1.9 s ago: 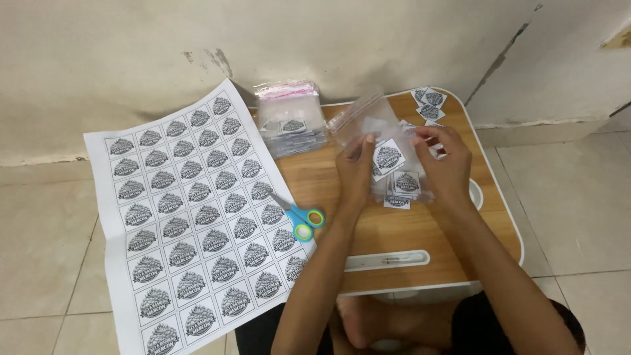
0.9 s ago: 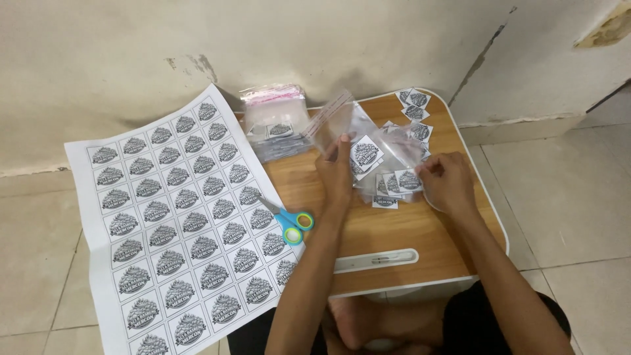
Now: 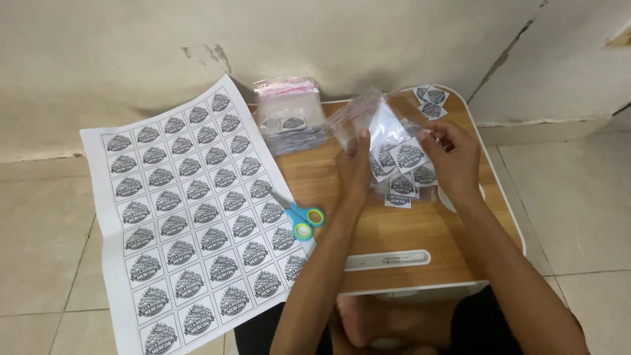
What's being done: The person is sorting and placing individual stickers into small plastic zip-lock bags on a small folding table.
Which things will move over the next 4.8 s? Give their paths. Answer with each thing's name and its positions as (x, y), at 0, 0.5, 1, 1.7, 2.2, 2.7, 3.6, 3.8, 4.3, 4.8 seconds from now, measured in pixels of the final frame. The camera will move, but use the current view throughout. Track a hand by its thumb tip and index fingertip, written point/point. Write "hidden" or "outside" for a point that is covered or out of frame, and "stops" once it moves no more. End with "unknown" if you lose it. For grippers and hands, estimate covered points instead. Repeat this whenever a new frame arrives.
bunch of clear bags with stickers: (369, 136) (372, 137) (370, 137) (372, 138) (373, 140) (397, 143) (414, 153) (413, 151) (419, 145) (420, 132)
clear bag with sticker: (421, 159) (421, 159) (424, 159) (460, 130) (394, 141) hidden hidden hidden hidden hidden
left hand: (368, 134)/(371, 138) (376, 136)/(372, 137) (373, 138)/(367, 139) (375, 141)/(370, 140) (364, 137)/(369, 140) (396, 141)/(394, 136) (410, 150)/(394, 123) (407, 149)/(390, 120) (399, 152)/(400, 147) (398, 149)/(397, 141)
right hand: (420, 138)/(423, 128) (438, 142)/(438, 135) (429, 169)/(443, 168) (464, 137)/(482, 113) (403, 141)/(412, 126) (431, 126)/(430, 113) (428, 145)/(435, 134) (425, 145)/(434, 132) (437, 140)/(442, 124) (435, 149)/(435, 142)

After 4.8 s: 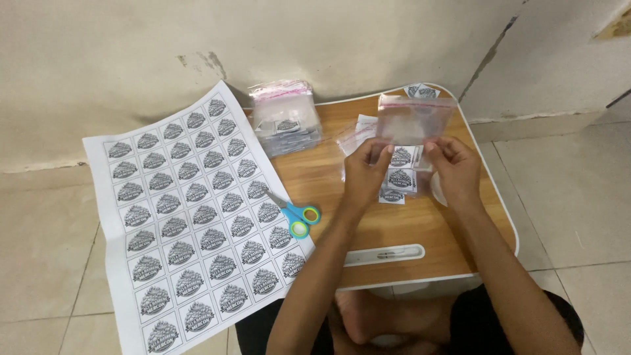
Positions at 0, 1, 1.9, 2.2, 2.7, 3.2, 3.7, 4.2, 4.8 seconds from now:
bunch of clear bags with stickers: (411, 131) (274, 100) (284, 110) stops
bunch of clear bags with stickers: hidden (393, 162) (393, 162) (402, 159) (403, 155) (401, 143) (416, 119) (405, 122) (383, 137)
left hand: (392, 149)/(390, 141) (262, 112)/(267, 114) (351, 164)/(332, 156) (376, 169)/(352, 169) (377, 173)/(360, 181) (386, 176)/(375, 182) (366, 132)/(382, 149) (347, 131)/(385, 135) (377, 149)/(372, 144)
right hand: (428, 147)/(428, 141) (464, 155)/(468, 147) (436, 163)/(443, 165) (424, 169)/(431, 173) (428, 169)/(436, 189) (427, 162)/(430, 165) (440, 146)/(440, 144) (434, 150)/(435, 150) (404, 140)/(421, 131)

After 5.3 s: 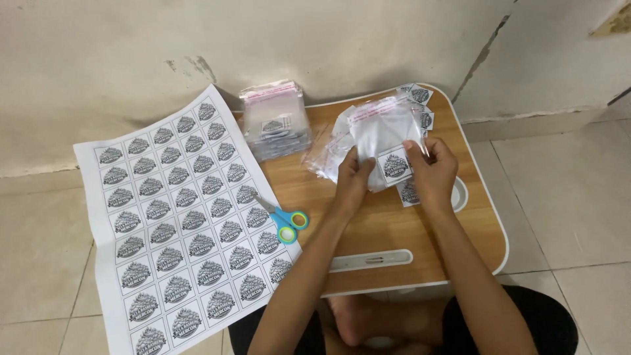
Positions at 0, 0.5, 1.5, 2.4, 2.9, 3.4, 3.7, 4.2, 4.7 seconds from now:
bunch of clear bags with stickers: (388, 141) (382, 143) (379, 143) (377, 144) (391, 144) (392, 144) (399, 143) (427, 134) (427, 131)
bunch of clear bags with stickers: hidden hidden hidden hidden hidden hidden hidden (363, 147) (375, 167)
left hand: (375, 159)/(370, 143) (367, 151)/(368, 139) (363, 150)/(364, 141) (354, 148)/(358, 141) (365, 150)/(370, 144) (365, 152)/(368, 144) (362, 153)/(366, 144) (348, 152)/(350, 142) (364, 153)/(352, 131)
right hand: (407, 143)/(414, 149) (409, 145)/(415, 146) (409, 144)/(410, 136) (437, 139)/(428, 136) (413, 141)/(412, 138) (414, 144)/(418, 141) (418, 141)/(418, 142) (445, 138)/(442, 140) (446, 131)/(442, 130)

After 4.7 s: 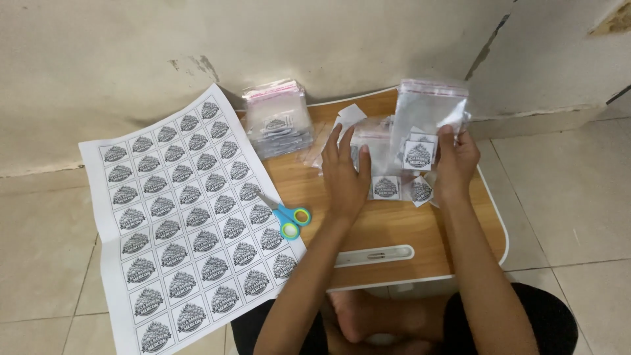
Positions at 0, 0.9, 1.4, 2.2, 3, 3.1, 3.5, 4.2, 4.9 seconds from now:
bunch of clear bags with stickers: (428, 126) (380, 136) (387, 138) (384, 139) (388, 139) (390, 139) (394, 137) (419, 127) (393, 137)
bunch of clear bags with stickers: (377, 163) (380, 182) stops
left hand: (366, 148)/(353, 127) (364, 145)/(365, 146) (362, 142)/(369, 147) (361, 143)/(367, 147) (359, 144)/(366, 143) (363, 145)/(369, 145) (364, 145)/(368, 144) (347, 146)/(352, 145) (371, 149)/(369, 152)
right hand: (447, 127)/(443, 125) (405, 142)/(407, 144) (408, 139)/(407, 143) (411, 138)/(407, 145) (437, 131)/(428, 131) (429, 131)/(419, 130) (418, 134)/(411, 140) (444, 127)/(447, 129) (421, 132)/(423, 131)

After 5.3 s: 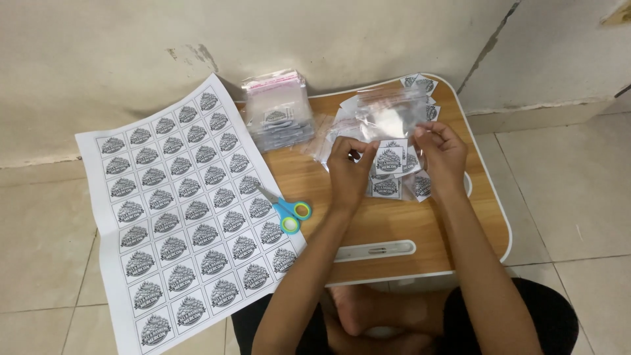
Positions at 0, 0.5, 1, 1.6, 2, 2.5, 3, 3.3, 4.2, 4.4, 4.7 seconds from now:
bunch of clear bags with stickers: (393, 131) (397, 133) (368, 129) (396, 131) (397, 132) (394, 138) (392, 142) (393, 134) (374, 114) (310, 90) (279, 95)
left hand: (379, 143)/(369, 150) (381, 141)/(368, 157) (348, 135)/(351, 130) (366, 140)/(371, 127) (376, 143)/(374, 136) (383, 144)/(371, 125) (381, 146)/(378, 128) (376, 145)/(371, 136) (352, 133)/(353, 133) (296, 113)/(295, 110) (260, 113)/(263, 115)
right hand: (419, 131)/(421, 126) (424, 128)/(417, 128) (472, 124)/(471, 121) (435, 126)/(433, 122) (420, 129)/(418, 124) (411, 135)/(411, 125) (401, 139)/(406, 119) (414, 135)/(412, 128) (461, 129)/(462, 124) (460, 133)/(463, 124) (458, 136)/(462, 127)

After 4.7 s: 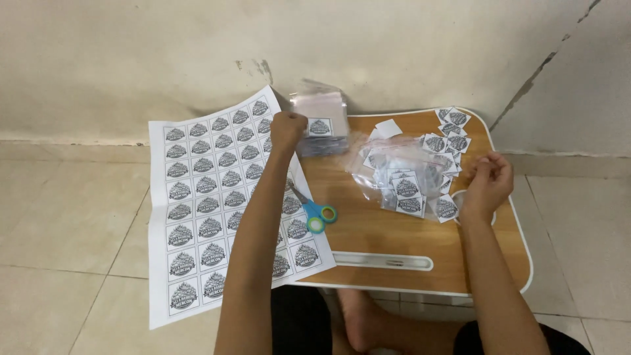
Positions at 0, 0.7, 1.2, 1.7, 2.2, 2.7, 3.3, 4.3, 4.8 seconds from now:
bunch of clear bags with stickers: (408, 178) (408, 178) (408, 178) (440, 163) (443, 144) (434, 148) (419, 158) (414, 145) (408, 142)
left hand: (301, 124)/(303, 126) (319, 125)/(315, 118) (388, 185)/(386, 180) (397, 185)/(395, 172) (415, 155)/(402, 151) (404, 163)/(405, 172) (393, 161)/(393, 154) (386, 151)/(390, 150) (376, 150)/(379, 146)
right hand: (484, 164)/(490, 156) (480, 162)/(479, 160) (454, 168)/(452, 185) (449, 168)/(463, 149) (459, 159)/(467, 145) (448, 162)/(459, 155) (434, 163)/(440, 162) (497, 144)/(494, 135) (501, 147)/(500, 138)

